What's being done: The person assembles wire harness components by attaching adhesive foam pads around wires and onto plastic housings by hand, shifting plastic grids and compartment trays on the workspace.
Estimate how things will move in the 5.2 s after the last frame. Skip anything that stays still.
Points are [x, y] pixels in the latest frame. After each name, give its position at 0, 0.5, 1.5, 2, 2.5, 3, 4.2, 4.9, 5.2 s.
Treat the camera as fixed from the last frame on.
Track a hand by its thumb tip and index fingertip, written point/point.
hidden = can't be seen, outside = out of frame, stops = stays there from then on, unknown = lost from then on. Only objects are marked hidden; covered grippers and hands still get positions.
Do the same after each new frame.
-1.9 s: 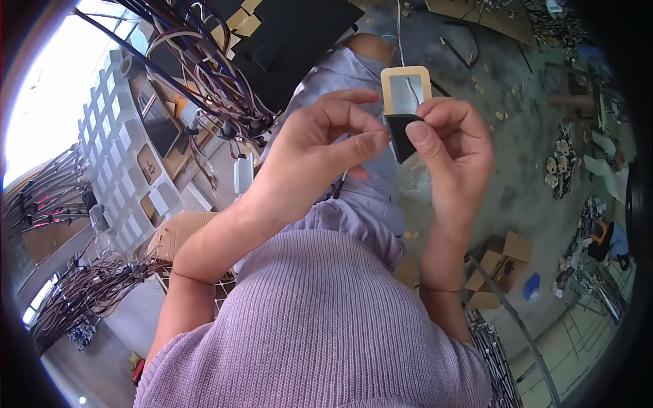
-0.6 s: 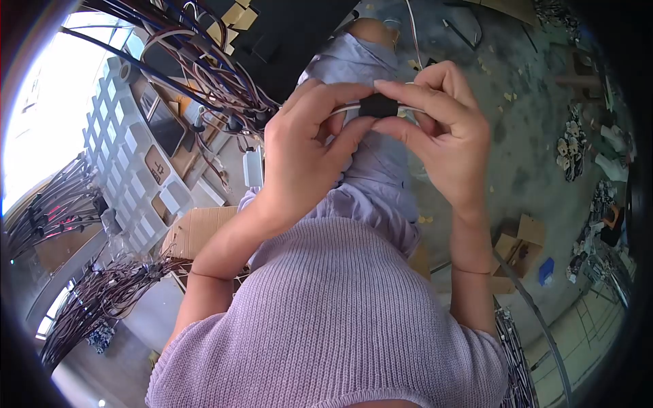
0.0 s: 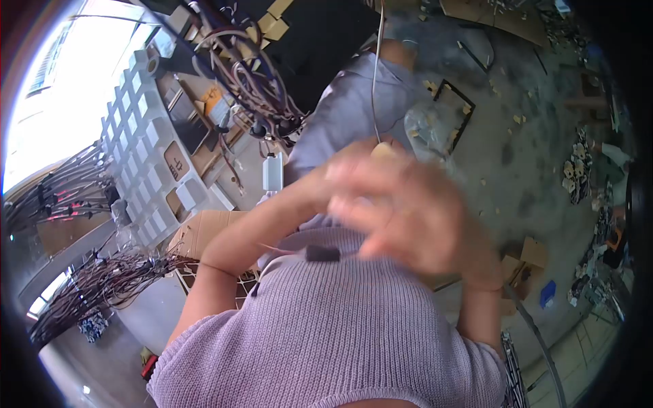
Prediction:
white plastic housing with tan foam rim: [384, 152] [309, 185] [333, 262] [321, 211] [353, 128] [364, 136] [326, 190] [328, 186] [318, 184]
black foam pad: [322, 253] [301, 173] [328, 256] hidden hidden hidden hidden hidden hidden
thin white and brown wire: [374, 107] [401, 123] [410, 157] [368, 161] [351, 157] [366, 160] [342, 187] [407, 156] [302, 197]
left hand: [394, 185]/[407, 159] [321, 195]/[336, 178] [347, 264]/[361, 256] [339, 197]/[347, 177] [352, 114]/[364, 105] [367, 125]/[378, 115] [86, 328]/[91, 316] [302, 211]/[304, 205] [215, 217]/[211, 207]
right hand: [361, 240]/[342, 202] [465, 104]/[467, 102] [375, 228]/[374, 226] [396, 189]/[411, 186] [355, 189]/[355, 172] [366, 202]/[365, 179] outside [591, 113]/[587, 103] [277, 227]/[270, 212]

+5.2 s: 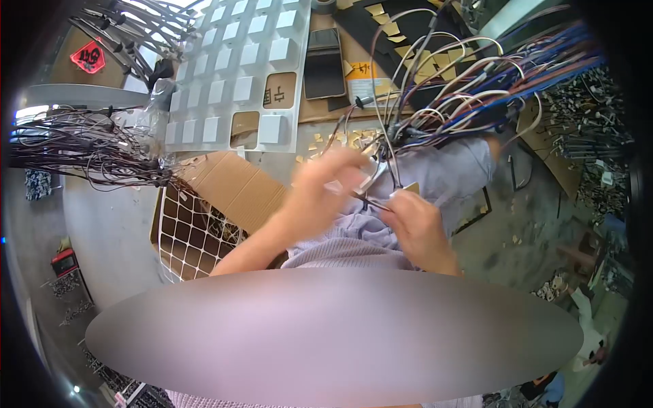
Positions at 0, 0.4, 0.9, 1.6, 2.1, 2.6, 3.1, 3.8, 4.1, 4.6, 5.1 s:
thin white and brown wire: [377, 204] [390, 210] [404, 216] stops
white plastic housing with tan foam rim: [270, 130] [265, 129] [346, 151] [427, 186] [440, 186] [460, 217] [519, 215] [506, 202] [505, 203] [506, 207] [510, 207]
white and brown wire with black connector: hidden [277, 113] [386, 138] [454, 196] [465, 203] [477, 206] [488, 208] [482, 216] [481, 220] [486, 222] [477, 221]
left hand: [355, 175]/[349, 163] [272, 122]/[256, 126] [358, 169]/[332, 126] [429, 199]/[443, 178] [437, 210]/[454, 193] [452, 205]/[463, 195] [482, 202]/[482, 193] [469, 216]/[478, 200] [466, 219]/[474, 204] [484, 206]/[481, 197] [464, 154]/[495, 221]
right hand: [384, 218]/[387, 203] [299, 119]/[291, 102] [402, 156]/[395, 135] [464, 204]/[465, 195] [471, 206]/[475, 203] [460, 230]/[483, 198] [494, 216]/[493, 216] [487, 223]/[487, 223] stops

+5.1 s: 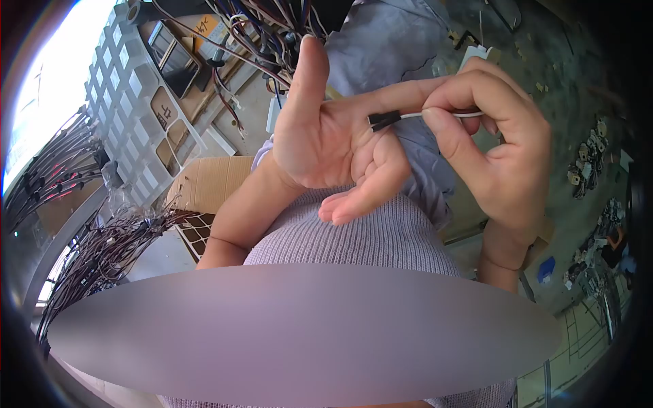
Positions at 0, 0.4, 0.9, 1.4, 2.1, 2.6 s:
white plastic housing with tan foam rim: [474, 57] [480, 56] [483, 64] [506, 70] [511, 79] [479, 58]
white and brown wire with black connector: [411, 115] [401, 114] [402, 122] [421, 93] [424, 106] [433, 76]
left hand: [298, 33]/[457, 95] [273, 39]/[455, 98] [317, 57]/[457, 115] [360, 75]/[433, 89] [355, 92]/[438, 99] [414, 85]/[417, 69]
right hand: [437, 113]/[442, 110] [423, 115]/[428, 112] [428, 126]/[433, 119] [483, 105]/[483, 86] [471, 113]/[481, 93] [436, 82]/[444, 79]

